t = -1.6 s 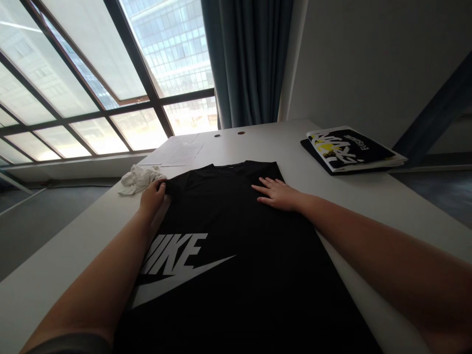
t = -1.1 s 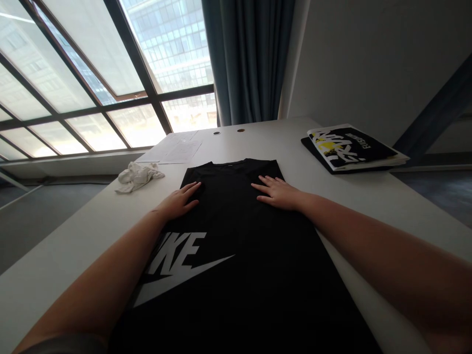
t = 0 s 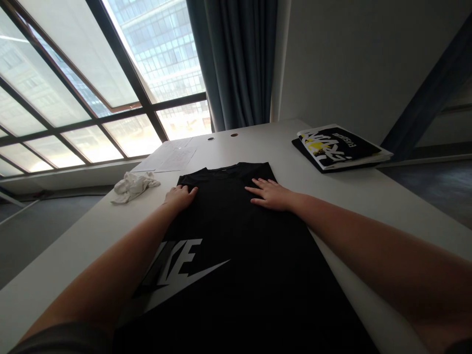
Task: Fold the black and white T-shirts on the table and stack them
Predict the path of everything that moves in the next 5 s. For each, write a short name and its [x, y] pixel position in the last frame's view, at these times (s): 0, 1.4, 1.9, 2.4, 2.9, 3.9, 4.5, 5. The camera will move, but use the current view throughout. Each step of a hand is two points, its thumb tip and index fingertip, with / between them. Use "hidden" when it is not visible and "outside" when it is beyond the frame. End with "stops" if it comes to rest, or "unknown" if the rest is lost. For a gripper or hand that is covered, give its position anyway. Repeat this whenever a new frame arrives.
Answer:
black Nike T-shirt: [230, 244] [234, 238] [232, 247] [225, 253] [218, 253] [211, 251] [233, 249] [241, 242]
left hand: [197, 190]/[191, 189] [209, 192]/[209, 180] [165, 301]/[173, 266] [121, 308]/[128, 284] [114, 314]/[118, 315] [101, 327]/[109, 313] outside [186, 340]/[193, 294]
right hand: [249, 201]/[245, 189] [252, 194]/[248, 183] [251, 237]/[240, 218] [252, 237]/[244, 220] [180, 197]/[183, 188] [186, 172]/[187, 174] [221, 173]/[223, 170] [221, 179]/[226, 172]

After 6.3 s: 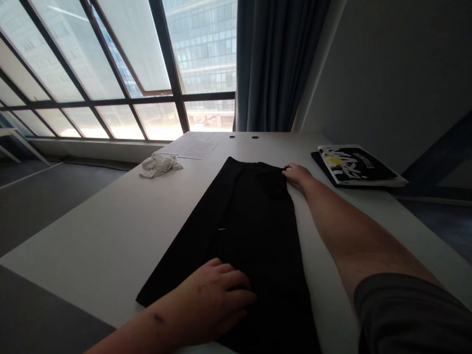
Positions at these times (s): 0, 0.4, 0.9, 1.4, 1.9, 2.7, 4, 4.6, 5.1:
black Nike T-shirt: [243, 231] [243, 230] [236, 230] [222, 232] [232, 226] [239, 216] [249, 216] stops
left hand: [243, 312]/[257, 303] outside [267, 342]/[275, 344] [185, 317]/[190, 320] [206, 298]/[210, 303] [192, 275]/[209, 271] [216, 235]/[212, 237] [215, 226]/[217, 219] [215, 225]/[215, 225]
right hand: [284, 174]/[285, 170] [284, 173]/[280, 171] [278, 161]/[276, 161] [240, 171]/[242, 167] [248, 163]/[249, 160] [284, 274]/[263, 271] [279, 237]/[286, 246] [283, 237]/[277, 229] [244, 231]/[232, 217]

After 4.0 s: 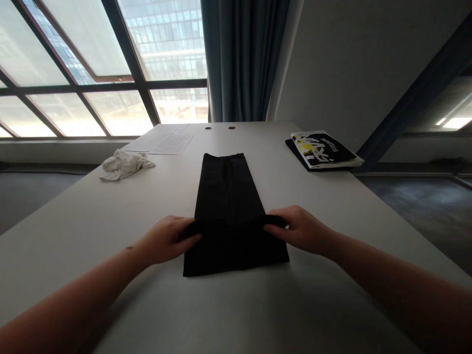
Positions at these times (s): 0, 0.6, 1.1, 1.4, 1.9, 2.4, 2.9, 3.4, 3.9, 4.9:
black Nike T-shirt: [231, 211] [230, 209] [229, 207] [229, 208] [230, 209] [229, 210] [231, 230] [233, 248] [232, 245] [233, 251]
left hand: [198, 236]/[194, 239] [197, 226]/[199, 218] [197, 225]/[196, 225] [196, 224]/[196, 222] [207, 237]/[216, 226] [209, 231]/[221, 216] [207, 247]/[219, 232] [209, 178]/[211, 174] [211, 164]/[205, 166] [206, 210]/[207, 206]
right hand: [263, 228]/[270, 236] [266, 226]/[260, 219] [228, 226]/[214, 214] [230, 226]/[219, 217] [260, 221]/[255, 218] [250, 229]/[235, 215] [253, 261]/[238, 232] [248, 186]/[245, 179] [246, 166]/[252, 165] [267, 204]/[265, 204]

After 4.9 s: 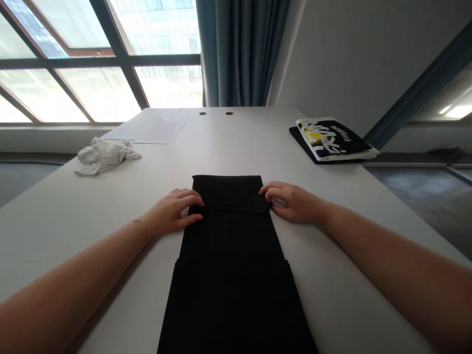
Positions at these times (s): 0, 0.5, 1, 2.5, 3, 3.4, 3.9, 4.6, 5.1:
black Nike T-shirt: [232, 261] [232, 259] [232, 258] [231, 262] [230, 225] [234, 214] [234, 207] [232, 210] [238, 244]
left hand: [200, 213]/[201, 207] [205, 198]/[207, 182] [203, 198]/[205, 181] [216, 232]/[227, 220] [190, 269]/[211, 261] [186, 250]/[204, 235] [188, 235]/[200, 228] [186, 231]/[194, 225] [185, 245]/[188, 248]
right hand: [272, 204]/[270, 205] [263, 195]/[248, 187] [266, 199]/[257, 202] [265, 217]/[255, 205] [279, 274]/[252, 269] [281, 249]/[261, 249] [286, 230]/[266, 221] [274, 256]/[253, 238] [300, 262]/[308, 278]

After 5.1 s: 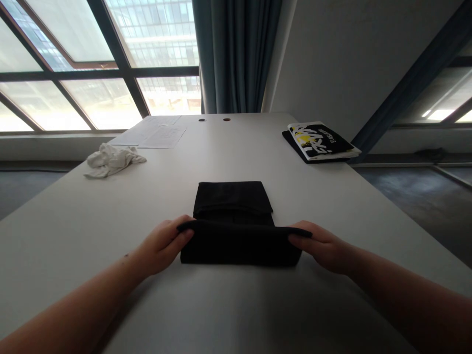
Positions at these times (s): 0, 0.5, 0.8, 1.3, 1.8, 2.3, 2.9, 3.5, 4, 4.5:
black Nike T-shirt: [237, 228] [241, 244] [240, 240] [239, 235] [237, 237] [239, 234] [238, 236] [241, 234] [242, 228] [225, 252]
left hand: [192, 230]/[194, 235] [200, 208]/[207, 200] [202, 208]/[201, 205] [201, 202]/[204, 199] [226, 215]/[228, 198] [224, 214]/[224, 196] [221, 212]/[220, 198] [229, 221]/[228, 202] [232, 226]/[236, 205] [234, 220]/[236, 201]
right hand: [288, 237]/[297, 254] [271, 205]/[270, 208] [270, 205]/[267, 204] [266, 201]/[262, 195] [242, 226]/[240, 202] [254, 212]/[245, 190] [252, 214]/[243, 209] [254, 211]/[247, 196] [259, 203]/[258, 195] [252, 219]/[249, 211]

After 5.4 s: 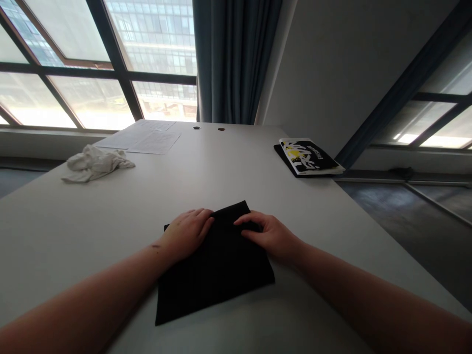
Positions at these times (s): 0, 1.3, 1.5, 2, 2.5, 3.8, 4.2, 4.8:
black Nike T-shirt: [215, 261] [305, 152] [307, 152] stops
crumpled white cloth: [96, 163] [96, 163] [96, 163] [96, 163] [96, 163] [96, 163] [124, 168] [165, 176]
left hand: [212, 220]/[214, 219] [214, 232]/[223, 220] [214, 232]/[223, 220] [214, 232]/[222, 220] [214, 231]/[222, 220] [163, 183]/[162, 174] unknown
right hand: [242, 233]/[233, 225] [310, 165]/[320, 161] [311, 165]/[320, 162] [301, 165]/[306, 158] [338, 161]/[340, 159] [309, 159]/[311, 151] [245, 187]/[238, 179] [249, 177]/[245, 175]

